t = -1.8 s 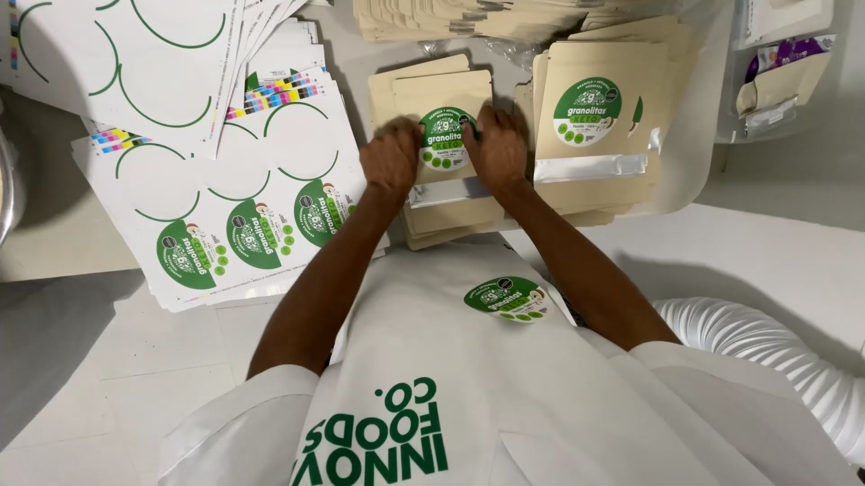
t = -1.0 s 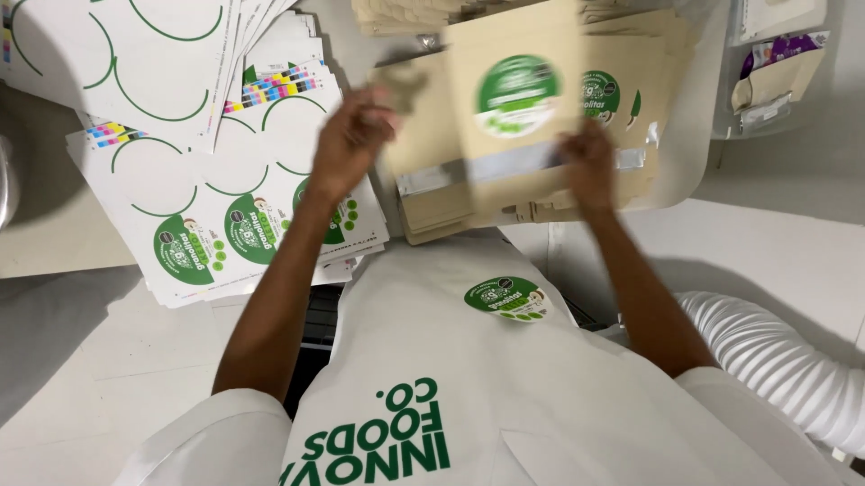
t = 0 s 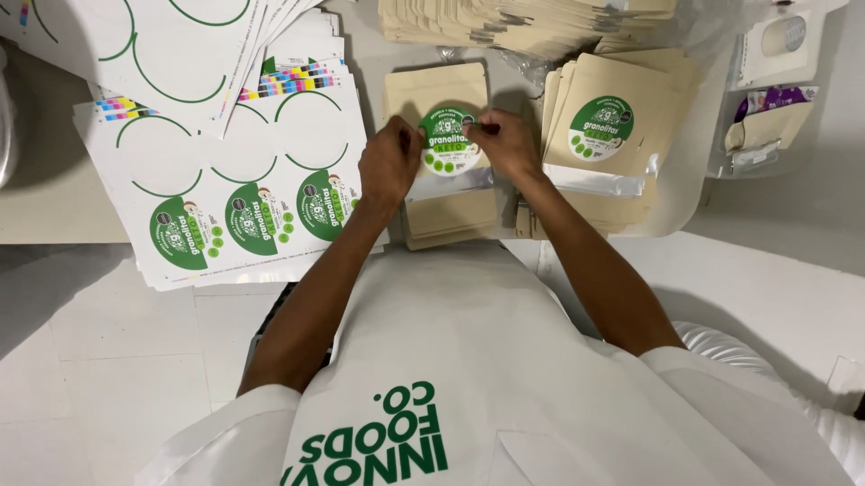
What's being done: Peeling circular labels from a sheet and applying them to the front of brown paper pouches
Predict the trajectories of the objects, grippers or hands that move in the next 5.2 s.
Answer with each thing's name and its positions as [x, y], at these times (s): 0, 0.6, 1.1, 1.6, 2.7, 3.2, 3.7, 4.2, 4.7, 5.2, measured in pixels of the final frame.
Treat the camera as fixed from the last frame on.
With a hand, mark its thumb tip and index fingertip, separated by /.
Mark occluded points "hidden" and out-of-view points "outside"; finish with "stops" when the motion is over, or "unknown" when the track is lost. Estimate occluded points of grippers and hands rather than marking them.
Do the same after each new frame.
brown paper pouch: [442, 151] [442, 151] [524, 127] [600, 145] stops
white label sheet: [230, 178] [230, 178] [230, 178] [260, 183] [368, 157] [378, 142] [384, 143] [380, 102] [291, 55] [202, 51]
round green label: [449, 140] [443, 133] [521, 120] [598, 135] stops
round green label: [185, 232] [185, 232] [185, 232] [207, 248] [313, 246] [336, 255] [327, 231] [294, 197] [153, 149] [264, 174]
round green label: [259, 219] [259, 219] [259, 219] [279, 224] [372, 202] [311, 195] [412, 287] stops
round green label: [327, 204] [327, 204] [339, 201] [348, 199] [498, 303] stops
left hand: [421, 131]/[413, 141] [402, 106]/[390, 76] [375, 200]/[371, 161] [381, 245]/[384, 236] [407, 245]/[393, 214] [254, 224]/[258, 209] [361, 254]/[343, 228] [295, 246]/[288, 230] [73, 197]/[83, 188] [241, 233]/[213, 198]
right hand: [463, 130]/[473, 129] [421, 193]/[415, 153] [561, 144]/[570, 133] [444, 195]/[427, 218] [416, 214]/[415, 203] [443, 208]/[437, 188] [377, 242]/[375, 239] [327, 224]/[311, 192] [300, 115]/[309, 97] [288, 136]/[293, 147]

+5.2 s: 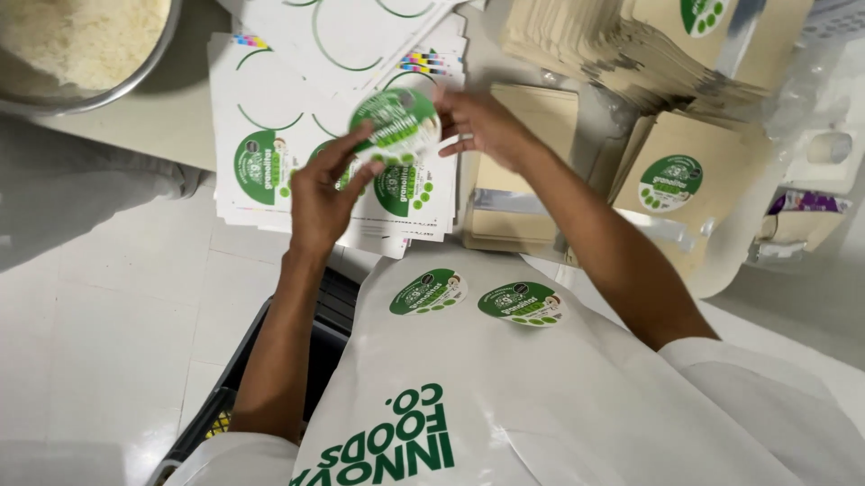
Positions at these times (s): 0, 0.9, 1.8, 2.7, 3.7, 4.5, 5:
brown paper pouch: [520, 169] [520, 169] [688, 176] [726, 172] [726, 172] hidden hidden
brown paper pouch: hidden hidden [551, 152] [551, 152] [614, 148] [674, 177] [674, 177]
round green label: [396, 127] [537, 147] [686, 166] [692, 169] [692, 169] hidden hidden
round green label: [428, 292] [428, 292] [428, 292] [548, 142] [612, 143] [670, 168] [670, 168]
round green label: [520, 304] [520, 304] [520, 304] [520, 304] [520, 304] [539, 178] [523, 149]
left hand: [380, 168]/[369, 130] [522, 143]/[502, 137] [521, 80]/[511, 61] [533, 127]/[516, 136] [525, 81]/[515, 60] [546, 142]/[539, 152] [519, 113]/[509, 100]
right hand: [434, 97]/[422, 112] [563, 146]/[570, 150] [709, 196]/[751, 179] [562, 136]/[566, 139] [648, 185]/[657, 178] [583, 149]/[584, 156] [558, 132]/[579, 133]

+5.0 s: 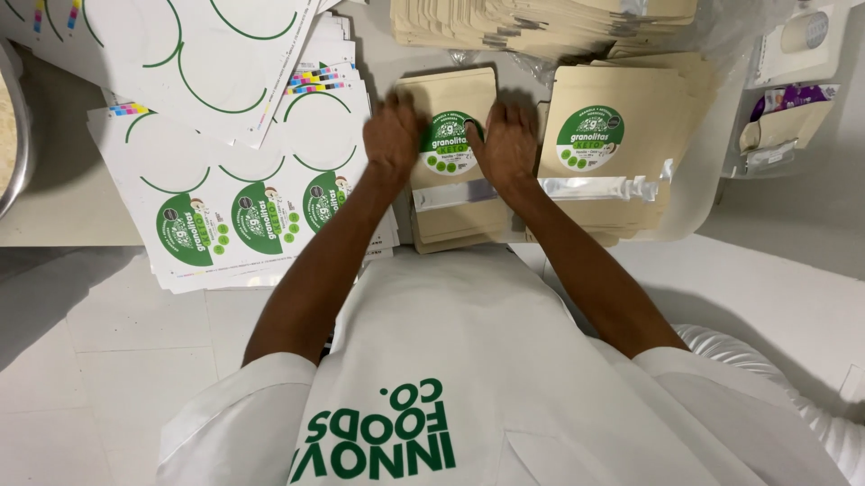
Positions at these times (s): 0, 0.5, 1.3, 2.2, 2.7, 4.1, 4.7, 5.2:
brown paper pouch: [453, 154] [458, 159] [636, 139] [646, 141] stops
white label sheet: [243, 180] [243, 180] [243, 180] [299, 188] [365, 156] [392, 144] [287, 69] hidden
round green label: [450, 142] [457, 150] [635, 127] [644, 127] stops
round green label: [192, 228] [192, 228] hidden [242, 248] hidden [346, 239] [133, 168] [335, 179]
round green label: [265, 217] [265, 217] [265, 217] [321, 219] [393, 196] [423, 295] stops
round green label: [328, 203] [328, 203] [328, 203] [378, 203] [355, 188] [508, 311] stops
right hand: [470, 125]/[492, 120] [492, 173]/[520, 148] [577, 154]/[633, 130] [391, 243]/[381, 227] [479, 195]/[472, 185] [387, 245]/[383, 225] [321, 98]/[324, 92] [353, 161]/[360, 162]

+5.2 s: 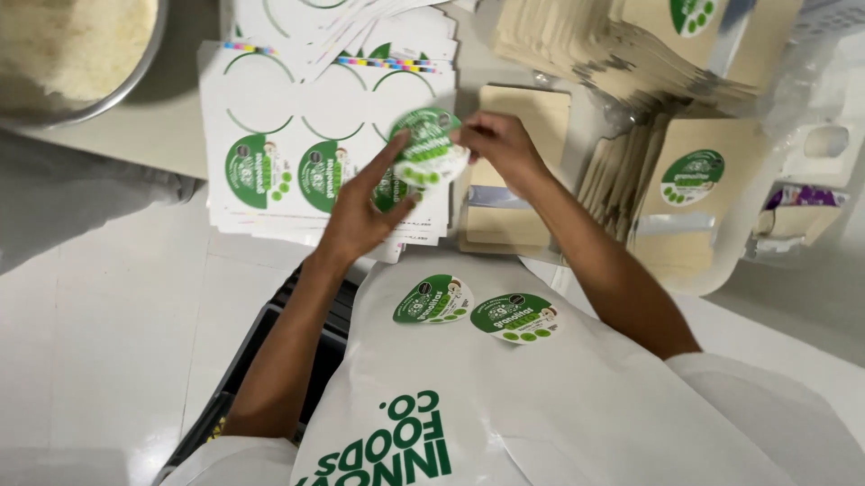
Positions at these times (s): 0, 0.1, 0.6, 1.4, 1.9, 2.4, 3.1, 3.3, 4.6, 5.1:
brown paper pouch: [516, 169] [516, 169] [516, 169] [558, 128] [551, 77] [551, 77] [551, 77] [551, 77] hidden hidden
brown paper pouch: hidden hidden hidden [530, 165] [530, 165] [530, 165] [505, 119] [416, 116] [397, 117] [397, 117]
brown paper pouch: hidden hidden hidden hidden hidden hidden [623, 130] [623, 130] [623, 130] [587, 131]
round green label: [428, 146] [468, 157] [528, 151] [526, 133] [416, 107] [416, 107] hidden hidden hidden hidden
round green label: [432, 300] [432, 300] [432, 300] [461, 294] [514, 175] [504, 164] [473, 112] [394, 111] stops
round green label: [515, 319] [515, 319] [515, 319] [515, 319] [515, 319] [515, 319] [547, 333] [569, 299] [532, 150] [568, 136]
left hand: [416, 189]/[405, 136] [458, 190]/[422, 137] [515, 141]/[503, 140] [506, 64]/[501, 70] [520, 146]/[503, 158] [500, 129]/[501, 105] [472, 28]/[454, 32] [409, 44]/[378, 16] [507, 120]/[513, 82] [516, 89]/[511, 79]
right hand: [455, 130]/[457, 135] [493, 149]/[493, 153] [552, 149]/[554, 154] [507, 242]/[504, 260] [561, 152]/[560, 159] [548, 153]/[561, 148] [577, 292]/[590, 310] [607, 261]/[601, 270] [561, 184]/[594, 156] [599, 147]/[598, 145]

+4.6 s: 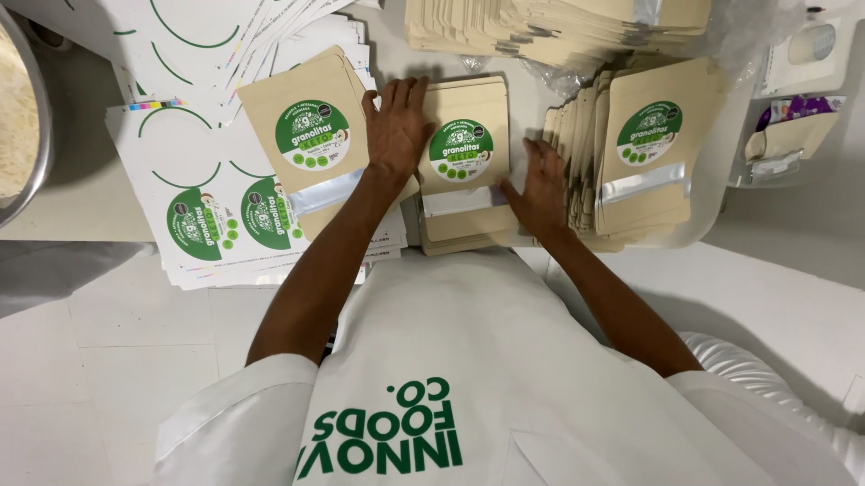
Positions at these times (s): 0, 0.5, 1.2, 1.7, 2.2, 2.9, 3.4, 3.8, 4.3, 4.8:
brown paper pouch: [319, 146] [319, 146] [441, 132] [650, 154] stops
brown paper pouch: [464, 162] [477, 146] [633, 164] hidden hidden hidden hidden hidden hidden hidden
white label sheet: [243, 186] [243, 186] [243, 186] [253, 188] [291, 196] [381, 152] [381, 145] [380, 134] [387, 112] [267, 75]
round green label: [312, 135] [312, 135] [437, 127] [652, 145] stops
round green label: [461, 150] [482, 137] [630, 149] hidden hidden hidden hidden hidden hidden hidden
round green label: [201, 223] [201, 223] [201, 223] [202, 230] [256, 244] [339, 224] [352, 223] [362, 222] [318, 196] [116, 172]
round green label: [270, 213] [270, 213] [270, 213] [269, 218] [316, 228] [393, 189] [383, 197] [387, 330] [416, 283] [416, 283]
round green label: [337, 209] [337, 209] [337, 209] [339, 200] [375, 196] [515, 332] [519, 306] stops
left hand: [429, 124]/[424, 86] [406, 108]/[400, 97] [345, 199]/[332, 176] [374, 248]/[373, 247] [380, 234]/[376, 220] [475, 365]/[477, 349] [348, 217]/[354, 216] [366, 351]/[380, 335] [319, 237]/[321, 222] [73, 211]/[90, 190]
right hand: [498, 179]/[526, 142] [519, 141]/[520, 136] [490, 151]/[504, 128] [642, 170]/[662, 163] [389, 229]/[383, 216] [420, 205]/[430, 191] [424, 219]/[420, 211] [419, 219]/[419, 209] [352, 220]/[345, 187] [309, 56]/[318, 49]

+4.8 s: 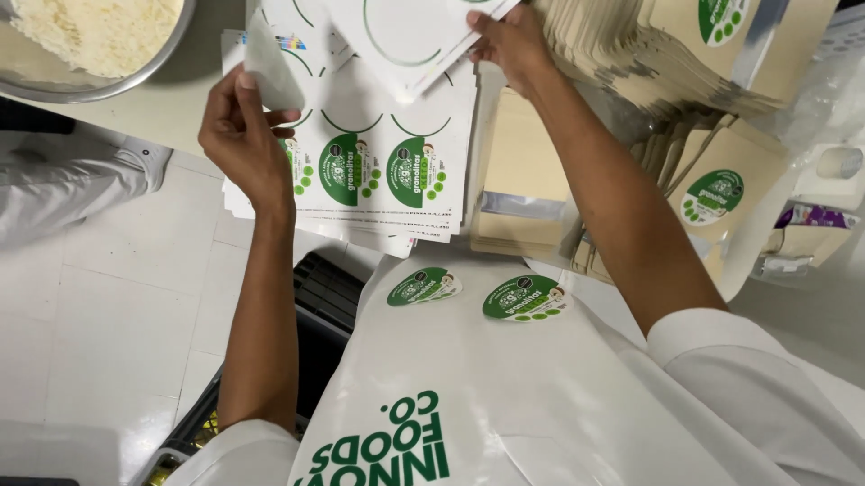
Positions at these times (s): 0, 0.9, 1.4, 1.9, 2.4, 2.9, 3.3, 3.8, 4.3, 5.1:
brown paper pouch: [524, 175] [524, 175] [524, 175] [530, 112] [571, 55] stops
brown paper pouch: hidden hidden hidden [588, 155] [588, 155] [588, 155] [575, 159] [452, 117] [433, 118] [433, 118]
round green label: [273, 65] [550, 162] [546, 155] [540, 108] [460, 83] stops
round green label: [423, 286] [423, 286] [423, 286] [481, 270] [543, 163] [535, 157] [554, 157] [447, 115] [437, 114] [437, 114]
round green label: [524, 298] [524, 298] [524, 298] [524, 298] [524, 298] [524, 298] [524, 298] [524, 298] [552, 178] [552, 149]
left hand: [250, 79]/[260, 68] [528, 152]/[516, 155] [510, 121]/[524, 91] [482, 34]/[475, 38] [535, 143]/[521, 152] [518, 125]/[516, 90] [552, 91]/[539, 94] [483, 68]/[463, 64] [561, 138]/[543, 153] [523, 113]/[531, 97]
right hand: [466, 17]/[471, 16] [565, 163]/[568, 168] [544, 169]/[544, 139] [509, 248]/[520, 257] [585, 154]/[583, 155] [562, 147]/[577, 130] [568, 226]/[559, 219] [603, 258]/[597, 271] [593, 156]/[592, 159] [533, 205]/[533, 175]

